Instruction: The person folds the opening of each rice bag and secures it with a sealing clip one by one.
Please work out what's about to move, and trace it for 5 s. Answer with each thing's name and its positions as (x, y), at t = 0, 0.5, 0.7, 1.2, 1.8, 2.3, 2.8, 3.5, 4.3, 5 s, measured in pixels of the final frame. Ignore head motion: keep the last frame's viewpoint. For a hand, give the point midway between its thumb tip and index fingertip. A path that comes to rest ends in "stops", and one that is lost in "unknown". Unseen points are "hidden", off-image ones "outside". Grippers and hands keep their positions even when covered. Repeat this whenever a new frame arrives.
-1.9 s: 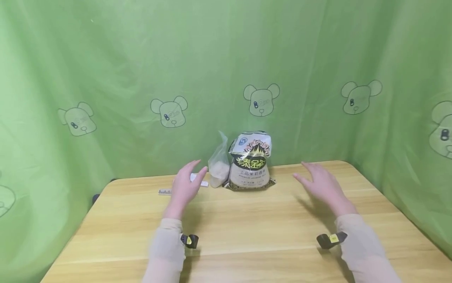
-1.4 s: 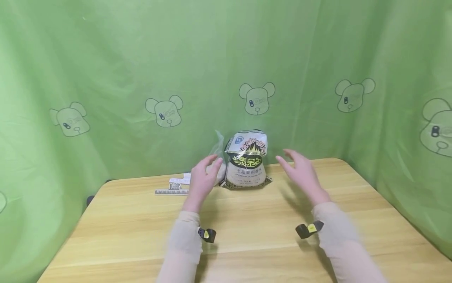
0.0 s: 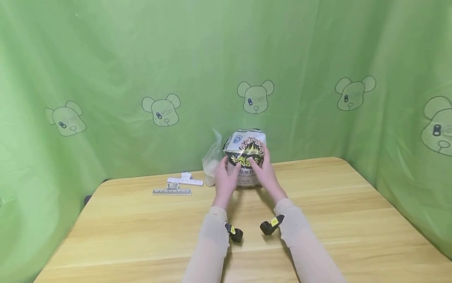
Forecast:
printed rice bag: (245, 160) (245, 160) (246, 161) (248, 164) (252, 168) (256, 174) (260, 181) (266, 189) (270, 200) (271, 202)
left hand: (243, 159) (245, 161) (246, 162) (249, 165) (253, 170) (255, 174) (258, 181) (262, 190) (265, 201) (263, 201)

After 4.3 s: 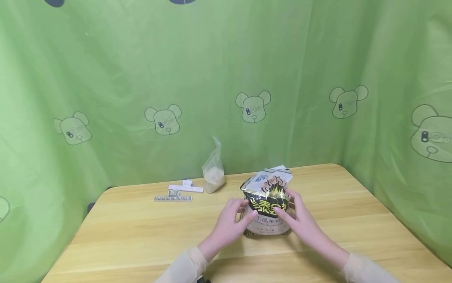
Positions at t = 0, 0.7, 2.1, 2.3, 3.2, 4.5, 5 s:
left hand: (263, 205) (261, 205) (260, 175) stops
right hand: (292, 196) (296, 196) (280, 168) (277, 169) (278, 170) (283, 164) (281, 166)

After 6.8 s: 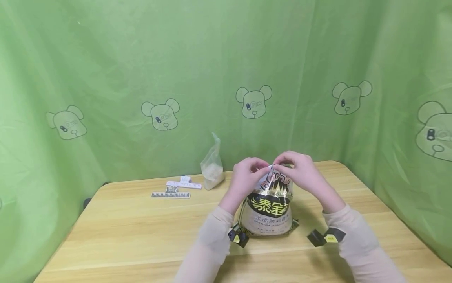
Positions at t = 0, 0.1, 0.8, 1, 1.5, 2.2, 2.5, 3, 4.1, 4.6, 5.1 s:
left hand: (279, 166) (279, 166) (275, 169) (272, 170) (267, 175) (259, 178) (257, 179) (258, 179) (271, 170) (264, 174) (259, 178)

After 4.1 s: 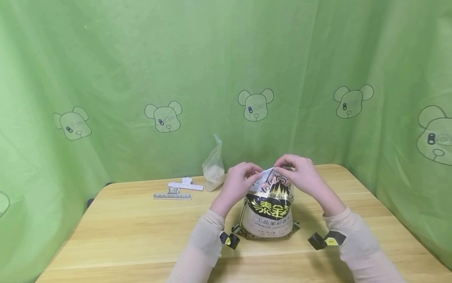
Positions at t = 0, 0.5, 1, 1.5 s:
left hand: (272, 172) (265, 176) (260, 180) unknown

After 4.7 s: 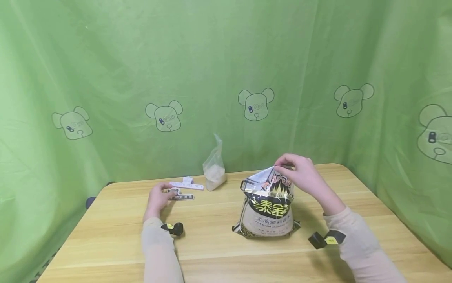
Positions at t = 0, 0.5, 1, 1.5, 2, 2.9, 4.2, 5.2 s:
sealing clip with piano-key pattern: (175, 196) (177, 196) (177, 192) (174, 183) (174, 172) (188, 159) (215, 169) (226, 177)
left hand: (187, 189) (186, 191) (185, 186) (183, 176) (182, 167) (196, 157) (221, 165) (231, 173)

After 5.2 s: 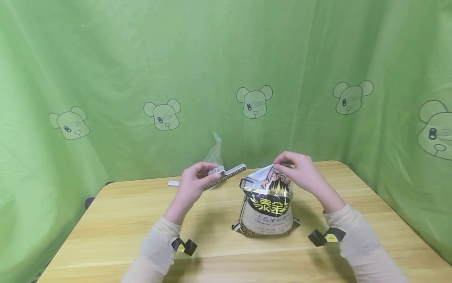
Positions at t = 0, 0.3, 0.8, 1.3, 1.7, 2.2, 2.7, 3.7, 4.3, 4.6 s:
sealing clip with piano-key pattern: (225, 176) (224, 177) (226, 183) (231, 186) (234, 186) stops
left hand: (230, 172) (228, 173) (232, 177) (237, 179) (240, 180) (242, 181) (243, 180) (236, 186) stops

